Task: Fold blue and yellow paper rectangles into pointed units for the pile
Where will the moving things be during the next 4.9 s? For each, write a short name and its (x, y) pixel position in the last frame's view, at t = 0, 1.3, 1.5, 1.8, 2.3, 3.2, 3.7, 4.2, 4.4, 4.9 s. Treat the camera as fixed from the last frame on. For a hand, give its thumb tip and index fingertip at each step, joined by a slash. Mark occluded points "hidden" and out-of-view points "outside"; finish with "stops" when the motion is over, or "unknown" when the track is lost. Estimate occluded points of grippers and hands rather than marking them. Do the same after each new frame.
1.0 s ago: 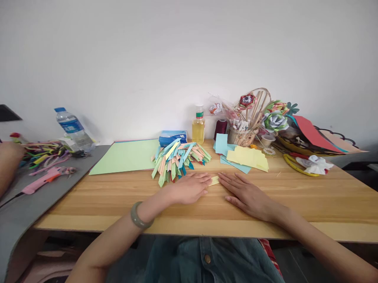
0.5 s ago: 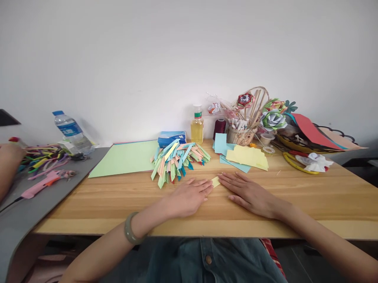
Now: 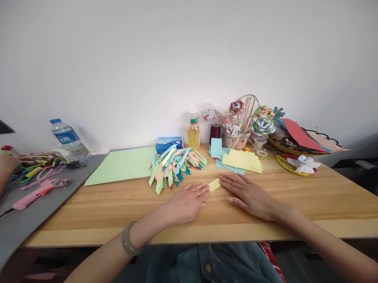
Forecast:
yellow folded paper strip: (214, 185) (214, 185) (213, 185) (212, 187) (211, 187) (210, 187) (211, 187) (211, 186) (208, 186) (205, 180)
left hand: (206, 204)/(212, 192) (209, 190)/(207, 193) (209, 189)/(206, 193) (208, 187)/(207, 190) (205, 184)/(206, 188) (201, 184)/(201, 188) (199, 185)/(203, 185) (198, 184)/(202, 186) (200, 184)/(203, 186) (204, 180)/(204, 182)
right hand: (229, 200)/(218, 181) (218, 186)/(217, 188) (217, 187)/(218, 191) (216, 185)/(216, 190) (215, 182)/(217, 187) (217, 182)/(217, 185) (221, 182)/(218, 184) (221, 183)/(216, 185) (213, 186)/(214, 187) (208, 181)/(208, 183)

